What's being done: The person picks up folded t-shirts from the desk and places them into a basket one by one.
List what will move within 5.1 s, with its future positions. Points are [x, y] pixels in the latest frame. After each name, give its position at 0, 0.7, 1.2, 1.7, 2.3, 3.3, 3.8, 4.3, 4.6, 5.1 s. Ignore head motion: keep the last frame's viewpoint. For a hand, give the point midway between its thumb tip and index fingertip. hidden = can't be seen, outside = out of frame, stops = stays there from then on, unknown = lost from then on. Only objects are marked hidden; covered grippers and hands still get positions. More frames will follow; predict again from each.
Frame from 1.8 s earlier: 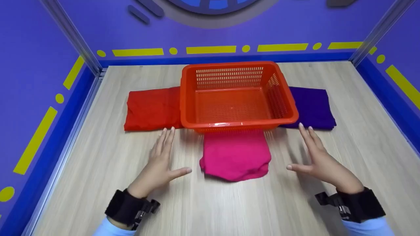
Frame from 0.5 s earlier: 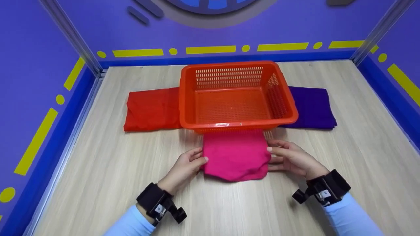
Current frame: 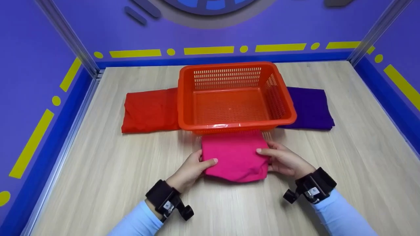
folded pink t-shirt: [235, 156] [237, 157] [240, 160] [243, 153] [241, 120] [233, 91] [233, 95] [231, 101] [230, 103] [229, 104]
left hand: [218, 158] [218, 158] [220, 160] [219, 156] [214, 122] [209, 100] [209, 101] [206, 106] stops
right hand: [258, 149] [256, 154] [260, 162] [266, 155] [264, 121] [255, 93] [255, 96] [253, 101] stops

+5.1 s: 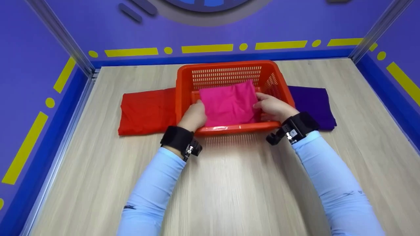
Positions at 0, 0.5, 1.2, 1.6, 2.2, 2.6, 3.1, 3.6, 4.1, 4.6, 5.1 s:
folded red t-shirt: [150, 112] [150, 112] [150, 112] [150, 112] [150, 112] [150, 112] [150, 112] [152, 112] [153, 114] [148, 127] [145, 147]
left hand: [204, 109] [203, 108] [206, 117] [206, 117] [209, 106] [210, 96] [176, 93] [172, 106] [174, 113] [170, 128] [167, 149]
right hand: [254, 102] [254, 103] [252, 105] [252, 106] [274, 86] [286, 88] [284, 92] stops

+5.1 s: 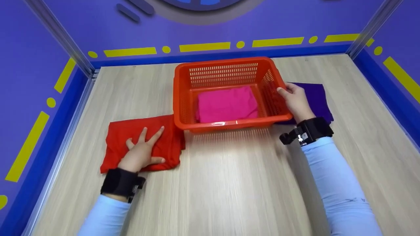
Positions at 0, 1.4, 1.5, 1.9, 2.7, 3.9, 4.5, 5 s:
folded red t-shirt: [144, 144] [193, 168] [196, 168] [215, 165] [232, 160] stops
left hand: [166, 146] [218, 172] [222, 172] [240, 168] [256, 163] [209, 156] [198, 160] [203, 162]
right hand: [280, 88] [279, 88] [279, 88] [279, 88] [279, 89] [280, 101] [279, 137] [270, 149]

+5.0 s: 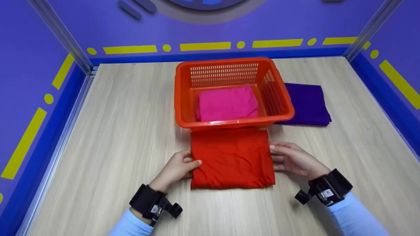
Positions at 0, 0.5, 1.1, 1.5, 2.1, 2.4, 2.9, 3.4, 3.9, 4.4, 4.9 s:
folded red t-shirt: [232, 159] [232, 159] [234, 159] [234, 160] [235, 161] [238, 159] [241, 157] [245, 143] [242, 125] [236, 111] [231, 98]
left hand: [204, 160] [213, 156] [218, 156] [217, 156] [215, 157] [216, 154] [217, 152] [217, 141] [212, 132] [209, 115] [205, 102]
right hand: [270, 148] [263, 152] [254, 154] [255, 153] [257, 155] [261, 152] [268, 150] [273, 138] [274, 128] [267, 113] [262, 97]

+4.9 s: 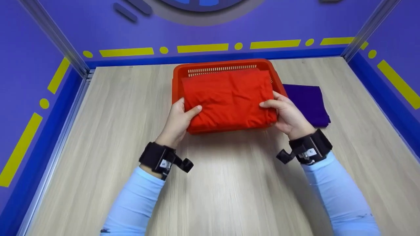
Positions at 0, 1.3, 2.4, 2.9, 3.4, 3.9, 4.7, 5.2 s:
right hand: [260, 100] [256, 99] [248, 108] [247, 110] [247, 110] [248, 108] [255, 100] [295, 88]

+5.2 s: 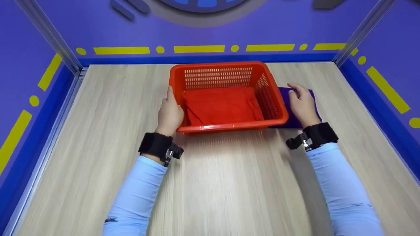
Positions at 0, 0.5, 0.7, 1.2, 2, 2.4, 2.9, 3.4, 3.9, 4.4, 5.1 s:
folded purple t-shirt: [296, 108] [298, 108] [298, 108] [302, 118] [309, 134] [309, 146] [303, 159] [287, 165] [264, 164] [245, 163] [231, 163]
right hand: [290, 91] [278, 101] [276, 107] unknown

